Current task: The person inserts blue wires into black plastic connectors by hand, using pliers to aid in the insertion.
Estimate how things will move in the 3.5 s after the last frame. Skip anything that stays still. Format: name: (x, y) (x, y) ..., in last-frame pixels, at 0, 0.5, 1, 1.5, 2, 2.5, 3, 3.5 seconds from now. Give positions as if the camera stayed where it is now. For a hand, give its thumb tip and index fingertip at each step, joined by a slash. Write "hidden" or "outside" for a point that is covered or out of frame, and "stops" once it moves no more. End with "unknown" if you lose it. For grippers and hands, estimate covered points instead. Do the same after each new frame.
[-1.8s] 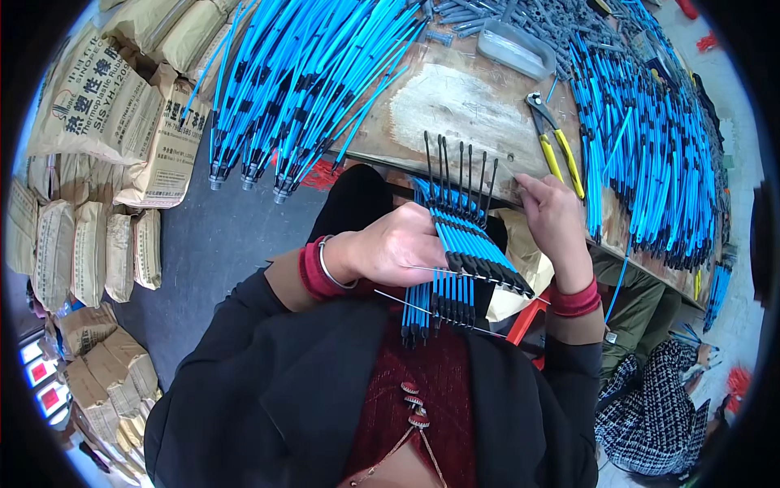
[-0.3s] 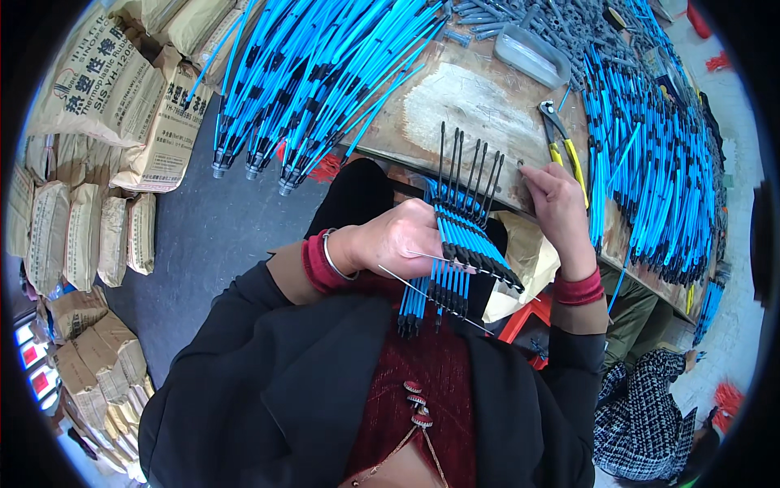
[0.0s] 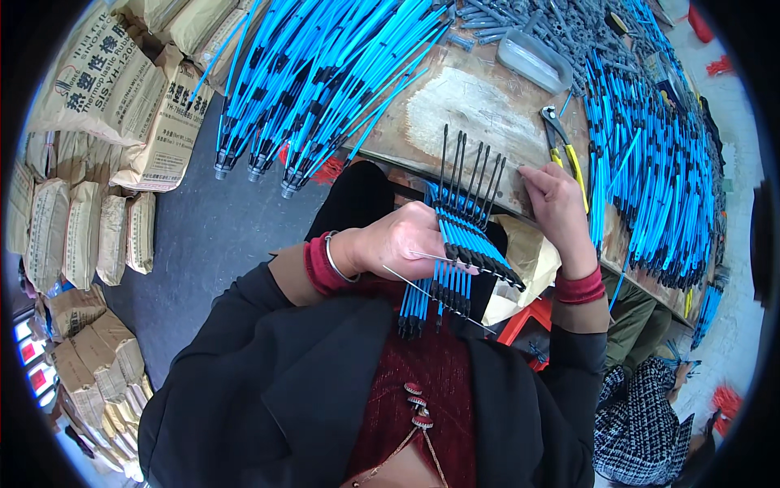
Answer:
bundle of blue and black ribs strung on wire: (463, 240) (456, 232) (456, 232) (456, 232) (458, 233) (456, 227) (456, 219) (456, 219)
left hand: (447, 278)/(471, 257) (451, 270)/(471, 261) (451, 267)/(471, 252) (450, 268)/(475, 263) (448, 265)/(469, 264) (448, 261)/(473, 259) (446, 255)/(480, 254) (436, 250)/(475, 254)
right hand: (530, 181)/(525, 170) (525, 169)/(519, 158) (516, 159)/(510, 148) (513, 161)/(488, 142) (526, 168)/(511, 159) (520, 160)/(504, 155) stops

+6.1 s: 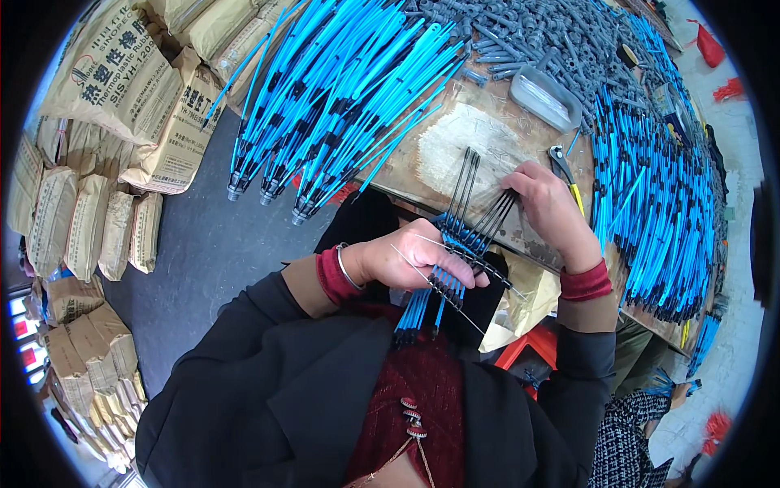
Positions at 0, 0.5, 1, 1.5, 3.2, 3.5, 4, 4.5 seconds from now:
bundle of blue and black ribs strung on wire: (453, 250) (452, 248) (451, 248) (454, 250) (451, 247) (452, 244) (430, 354) (422, 311)

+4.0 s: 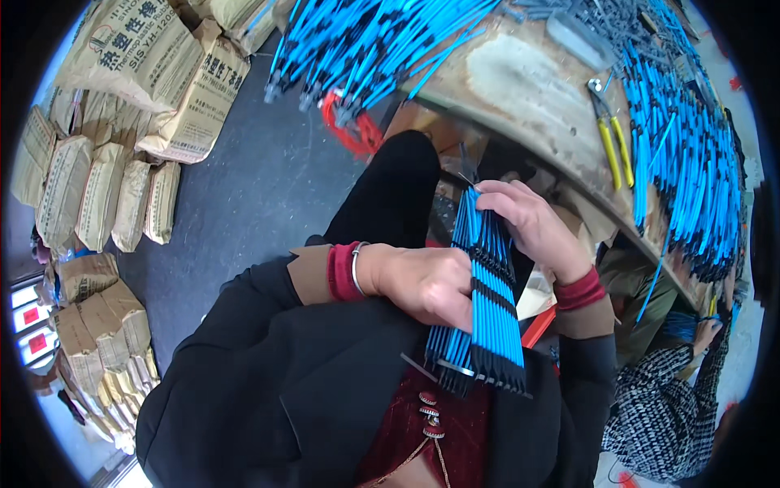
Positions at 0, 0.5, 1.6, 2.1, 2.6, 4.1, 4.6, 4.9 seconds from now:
bundle of blue and black ribs strung on wire: (485, 283) (467, 247) (485, 227) (487, 210) (487, 209) (479, 221) (475, 213) (476, 210)
left hand: (462, 328)/(483, 327) (476, 261)/(492, 252) (514, 202)/(522, 184) (502, 166)/(509, 153) (503, 165)/(514, 143) (480, 131)/(498, 112) (466, 130)/(487, 108) (468, 138)/(485, 113)
right hand: (506, 218)/(485, 204) (471, 246)/(457, 223) (474, 208)/(501, 194) (483, 193)/(500, 184) (477, 194)/(493, 184) (475, 200)/(490, 194) stops

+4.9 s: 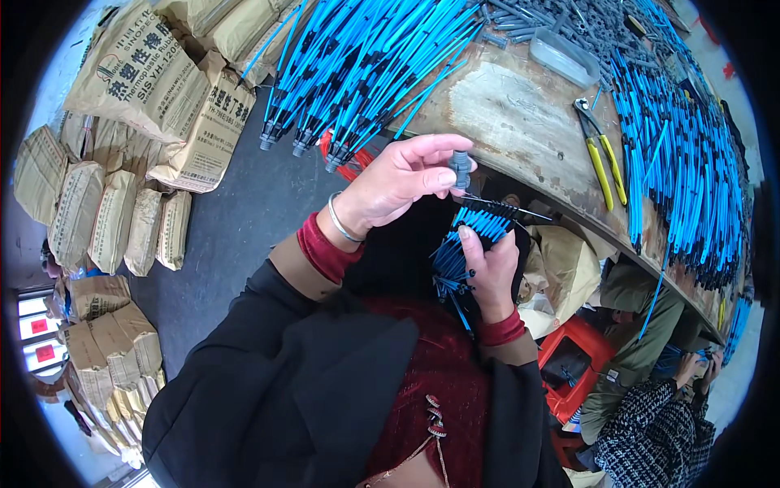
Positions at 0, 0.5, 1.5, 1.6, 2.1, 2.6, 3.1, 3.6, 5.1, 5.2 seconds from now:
grey plastic notched hub: (459, 170) (460, 171) (477, 171) (479, 172) (478, 176) (470, 183) (465, 179) (463, 176) (474, 206) (474, 205)
left hand: (449, 175)/(467, 147) (456, 176)/(473, 152) (471, 204)/(482, 156) (474, 212)/(484, 156) (473, 201)/(481, 159) (461, 203)/(472, 168) (458, 200)/(470, 163) (457, 198)/(471, 161) (458, 228)/(486, 194) (460, 226)/(487, 191)

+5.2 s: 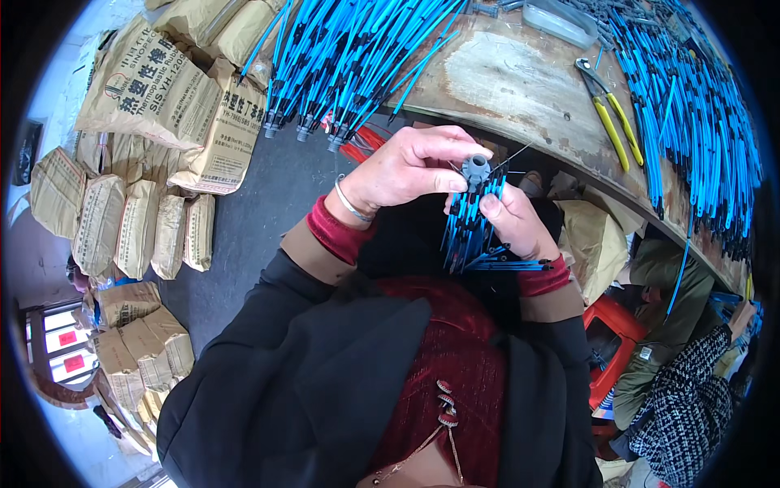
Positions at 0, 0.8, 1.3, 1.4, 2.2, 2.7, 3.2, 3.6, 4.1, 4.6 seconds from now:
bundle of blue and black ribs strung on wire: (472, 222) (465, 207) (449, 204) (448, 200) (445, 215) (432, 211) (433, 224) (434, 228) (444, 220) (458, 240)
grey plastic notched hub: (477, 170) (466, 141) (444, 145) (443, 138) (439, 150) (415, 147) (419, 165) (420, 164) (429, 165) (474, 185)
left hand: (464, 192)/(489, 155) (462, 158)/(456, 130) (445, 159)/(445, 129) (443, 155)/(442, 128) (444, 167)/(446, 139) (444, 168)/(439, 141) (443, 192)/(446, 160) (450, 167)/(443, 164) (453, 172)/(447, 168) (499, 206)/(508, 185)
right hand: (483, 197)/(458, 194) (471, 180)/(473, 167) (456, 182)/(465, 168) (452, 179)/(464, 163) (455, 180)/(455, 179) (442, 192)/(448, 185) (449, 196)/(442, 187) (443, 203)/(444, 196) (501, 190)/(501, 184) (610, 107)/(624, 94)

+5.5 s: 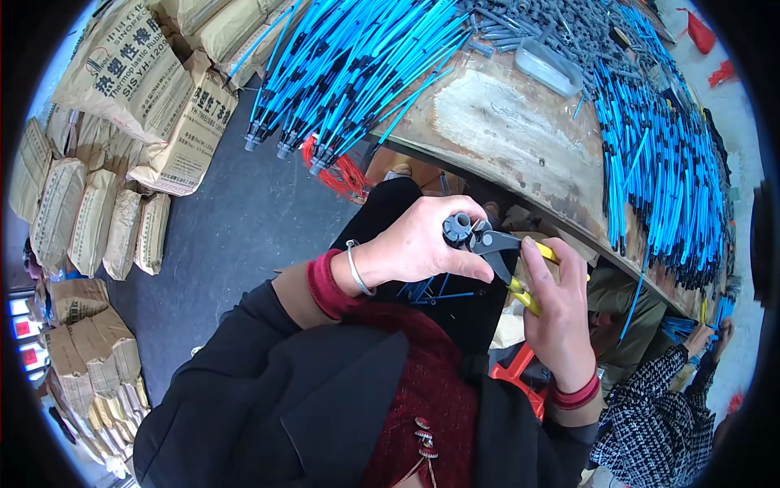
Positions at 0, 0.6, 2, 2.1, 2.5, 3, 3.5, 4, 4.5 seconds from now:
bundle of blue and black ribs strung on wire: (429, 281) (432, 283) (460, 296) (457, 291) (439, 275) (455, 279) (452, 304) (433, 290) (430, 289)
grey plastic notched hub: (458, 228) (466, 229) (450, 247) (433, 260) (418, 217) (412, 249) (446, 262) (470, 243) (467, 241)
yellow-handled pliers: (517, 260) (527, 264) (515, 307) (489, 318) (527, 277) (484, 318) (491, 314) (517, 280) (514, 293)
left hand: (486, 284)/(482, 228) (496, 269)/(485, 235) (464, 292)/(472, 254) (449, 311)/(457, 267) (438, 243)/(449, 213) (424, 295)/(446, 260) (452, 318)/(479, 264) (487, 285)/(487, 248) (489, 282)/(486, 255)
right hand: (540, 296)/(531, 243) (544, 279)/(536, 256) (519, 333)/(524, 303) (494, 369)/(477, 343) (521, 305)/(541, 260) (501, 339)/(488, 302) (504, 376)/(494, 361) (536, 317)/(532, 254) (516, 309)/(512, 284)

